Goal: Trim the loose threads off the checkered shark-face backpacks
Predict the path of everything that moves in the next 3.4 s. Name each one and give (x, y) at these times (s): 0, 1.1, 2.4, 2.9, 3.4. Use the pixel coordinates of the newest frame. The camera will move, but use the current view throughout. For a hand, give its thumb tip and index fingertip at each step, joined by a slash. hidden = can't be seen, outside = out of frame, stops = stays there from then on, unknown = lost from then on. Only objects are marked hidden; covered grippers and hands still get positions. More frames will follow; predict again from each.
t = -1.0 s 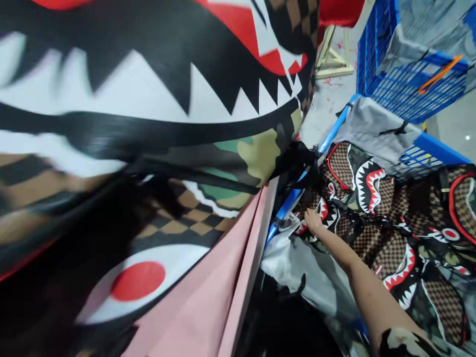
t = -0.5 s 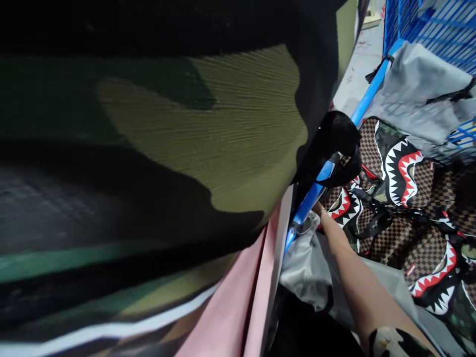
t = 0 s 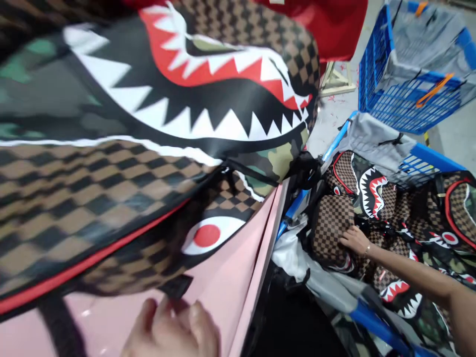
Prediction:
checkered shark-face backpack: (332, 230) hidden (146, 99) stops
checkered shark-face backpack: (366, 188) (366, 188) (358, 186) (361, 208) (368, 251)

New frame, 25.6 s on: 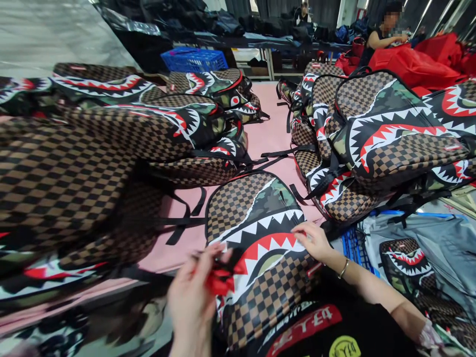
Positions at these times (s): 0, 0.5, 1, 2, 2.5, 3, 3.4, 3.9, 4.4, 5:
checkered shark-face backpack: (260, 253) (261, 251) (260, 245) (259, 245) (266, 247) (269, 247) (269, 229) (299, 213) (271, 246) (266, 248)
red thread snips: (222, 276) (290, 211) (306, 226) (346, 263) (338, 276) (339, 277) (335, 273) (345, 298) (343, 307) (337, 306)
left hand: (214, 256)/(217, 257) (267, 191)/(269, 192) (271, 188)/(272, 191) (314, 247)/(312, 256) (328, 254)/(326, 259) stops
right hand: (295, 238)/(291, 233) (292, 198)/(287, 199) (287, 193)/(285, 188) (337, 255)/(336, 253) (338, 278)/(340, 279) (336, 280)/(338, 278) (331, 276)/(335, 275) (335, 268)/(337, 272) (342, 295)/(336, 302) (329, 294)/(326, 303)

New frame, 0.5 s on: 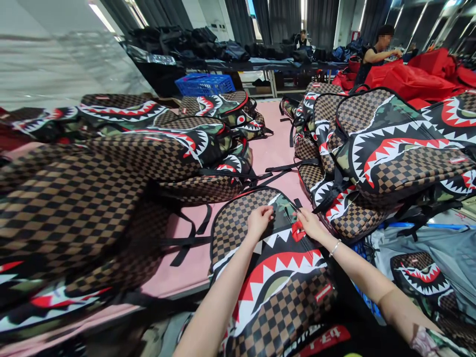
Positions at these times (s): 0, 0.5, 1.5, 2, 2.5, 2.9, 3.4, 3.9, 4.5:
checkered shark-face backpack: (268, 273) (267, 265) (267, 267) (274, 269) (277, 269) (276, 249) (306, 231) (279, 268) (274, 270)
red thread snips: (297, 228) (313, 244) (358, 285) (350, 300) (351, 302) (347, 297) (359, 326) (358, 338) (351, 337)
left hand: (274, 208)/(275, 208) (276, 204)/(278, 207) (323, 268)/(321, 279) (338, 275)/(336, 281) stops
right hand: (299, 214)/(293, 215) (293, 209)/(291, 203) (347, 276)/(346, 274) (351, 302)/(352, 303) (348, 305)/(351, 302) (343, 300)/(347, 298) (347, 291)/(349, 295) (356, 324)/(350, 331) (342, 323)/(339, 333)

